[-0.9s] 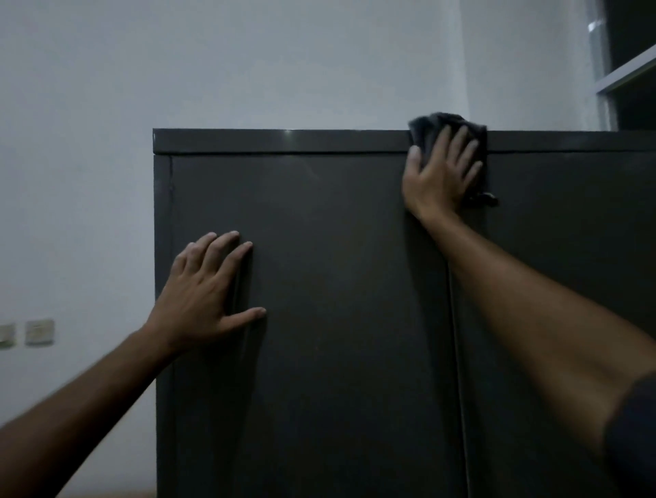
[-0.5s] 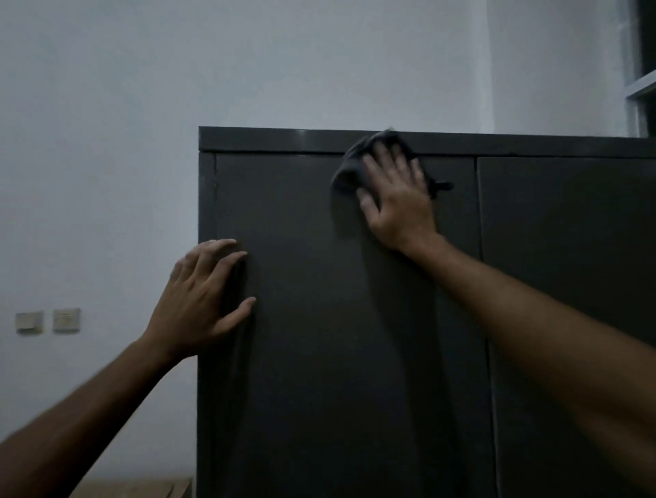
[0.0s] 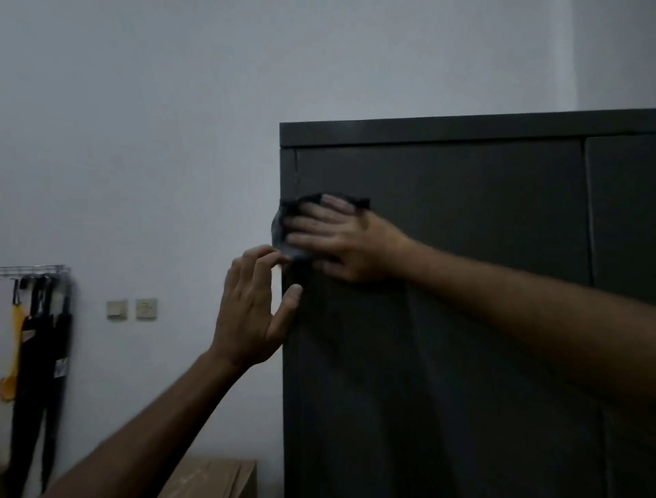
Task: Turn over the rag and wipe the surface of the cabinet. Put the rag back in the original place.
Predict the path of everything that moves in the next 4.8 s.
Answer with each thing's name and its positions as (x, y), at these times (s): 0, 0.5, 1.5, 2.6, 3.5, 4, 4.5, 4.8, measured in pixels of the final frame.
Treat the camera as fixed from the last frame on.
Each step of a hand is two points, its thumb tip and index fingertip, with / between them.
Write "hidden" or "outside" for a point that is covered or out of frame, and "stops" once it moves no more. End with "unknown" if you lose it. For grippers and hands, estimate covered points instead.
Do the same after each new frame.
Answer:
grey and green rag: (311, 228) (328, 290) (326, 265) (288, 317) (166, 458) outside (111, 491) (116, 481)
left hand: (293, 283)/(282, 261) (289, 286)/(293, 260) (264, 259)/(271, 245) (241, 244)/(254, 230) (139, 468)/(148, 470) (84, 477)/(101, 487) (88, 492)/(102, 474) (103, 487)/(112, 470)
right hand: (315, 257)/(292, 229) (330, 312)/(308, 286) (310, 296)/(303, 263) (269, 356)/(279, 340) (172, 409)/(169, 433) (123, 470)/(112, 475) (113, 483)/(132, 472) (118, 479)/(128, 471)

